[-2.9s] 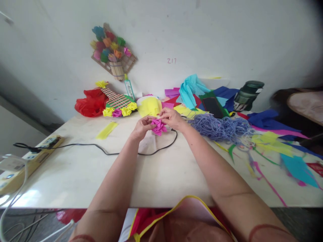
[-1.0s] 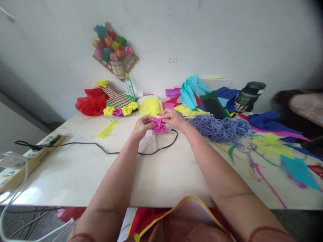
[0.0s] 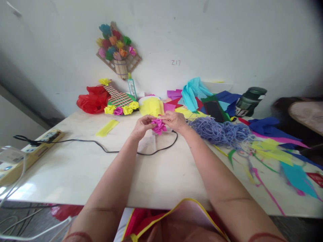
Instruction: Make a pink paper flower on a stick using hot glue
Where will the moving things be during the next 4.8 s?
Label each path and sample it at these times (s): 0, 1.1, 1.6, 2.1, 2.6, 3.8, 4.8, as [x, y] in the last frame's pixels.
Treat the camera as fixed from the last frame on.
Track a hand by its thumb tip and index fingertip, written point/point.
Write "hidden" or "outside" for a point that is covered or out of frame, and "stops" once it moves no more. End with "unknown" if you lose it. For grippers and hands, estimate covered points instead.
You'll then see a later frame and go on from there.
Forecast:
pink paper flower: [159, 126] [158, 126] [158, 126] [158, 125] [157, 124] [151, 119] [152, 122]
thin wooden stick: [175, 120] [173, 120] [173, 120] [173, 120] [191, 124] [202, 131] [202, 131]
white hot glue gun with black cord: hidden hidden hidden hidden [164, 130] [163, 126] [169, 112]
left hand: [158, 125]/[155, 119] [158, 125]/[156, 120] [158, 125]/[156, 120] [157, 125]/[155, 120] [157, 123]/[154, 119] [151, 120]/[147, 115] [153, 122]/[149, 118]
right hand: [161, 120]/[158, 120] [162, 120]/[160, 121] [162, 120]/[158, 118] [161, 120]/[159, 121] [173, 120]/[174, 121] [165, 128]/[165, 124] [164, 120]/[169, 121]

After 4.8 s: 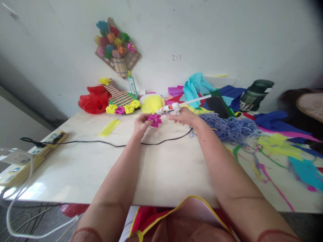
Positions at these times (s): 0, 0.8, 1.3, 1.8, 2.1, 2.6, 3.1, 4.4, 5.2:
pink paper flower: [154, 120] [155, 121] [155, 120] [154, 119] [154, 119] [154, 119] [148, 115] [155, 119] [160, 122]
thin wooden stick: [207, 127] [207, 127] [207, 127] [207, 127] [207, 127] [207, 127] [207, 127] [200, 125] [184, 113]
white hot glue gun with black cord: [172, 109] [171, 110] [170, 111] [170, 111] [171, 111] [173, 109] [176, 107] [163, 130] [163, 130]
left hand: [155, 120]/[151, 116] [155, 120]/[152, 116] [155, 119]/[151, 115] [154, 118]/[150, 114] [154, 118]/[150, 114] [154, 117]/[149, 114] [147, 115]/[142, 112] [153, 118]/[149, 114] [157, 122]/[155, 117]
right hand: [166, 118]/[171, 119] [167, 119]/[169, 119] [166, 119]/[166, 116] [165, 119]/[164, 114] [166, 119]/[165, 114] [167, 117]/[166, 113] [171, 113]/[173, 112] [186, 124]/[184, 122] [173, 115]/[176, 119]

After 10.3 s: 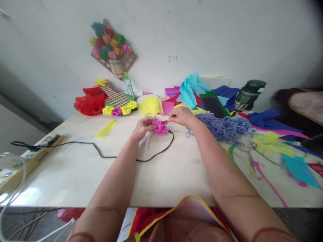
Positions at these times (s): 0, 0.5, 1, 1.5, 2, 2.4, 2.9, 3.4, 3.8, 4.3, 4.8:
pink paper flower: [160, 127] [159, 127] [159, 127] [159, 126] [159, 126] [159, 125] [156, 123] [154, 117] [160, 119] [161, 121] [161, 123]
thin wooden stick: [177, 118] [176, 118] [175, 118] [176, 117] [176, 117] [177, 117] [182, 115] [174, 111] [172, 113] [171, 111] [168, 113]
left hand: [158, 127]/[156, 120] [157, 127]/[156, 120] [157, 127]/[156, 121] [157, 127]/[156, 121] [157, 126]/[155, 121] [157, 126]/[155, 121] [155, 123]/[152, 117] [151, 119]/[148, 111] [156, 120]/[154, 113] [152, 117]/[153, 114] [160, 125]/[158, 116]
right hand: [170, 119]/[169, 120] [169, 119]/[170, 120] [169, 120]/[169, 120] [169, 119]/[169, 119] [168, 119]/[169, 120] [166, 120]/[171, 123] [170, 118]/[173, 120] [164, 112]/[167, 117] [162, 114]/[168, 118] [161, 115]/[168, 118] [163, 118]/[165, 120]

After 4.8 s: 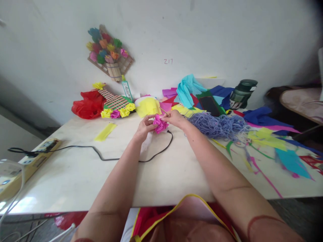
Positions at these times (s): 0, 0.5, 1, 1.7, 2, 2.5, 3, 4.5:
pink paper flower: [160, 124] [160, 123] [160, 124] [161, 125] [159, 127] [158, 129] stops
thin wooden stick: [167, 114] [166, 115] [167, 115] [168, 116] [166, 117] [167, 119] stops
left hand: [159, 126]/[156, 116] [158, 126]/[155, 115] [159, 127]/[156, 117] [159, 128]/[158, 118] [156, 122]/[157, 121] [157, 123]/[157, 125] [156, 123]/[155, 125] [155, 122]/[152, 125]
right hand: [161, 119]/[164, 121] [162, 112]/[164, 118] [161, 116]/[160, 115] [162, 117]/[158, 117] [161, 119]/[156, 117] [159, 121]/[155, 119] [158, 122]/[155, 120] [159, 122]/[152, 121]

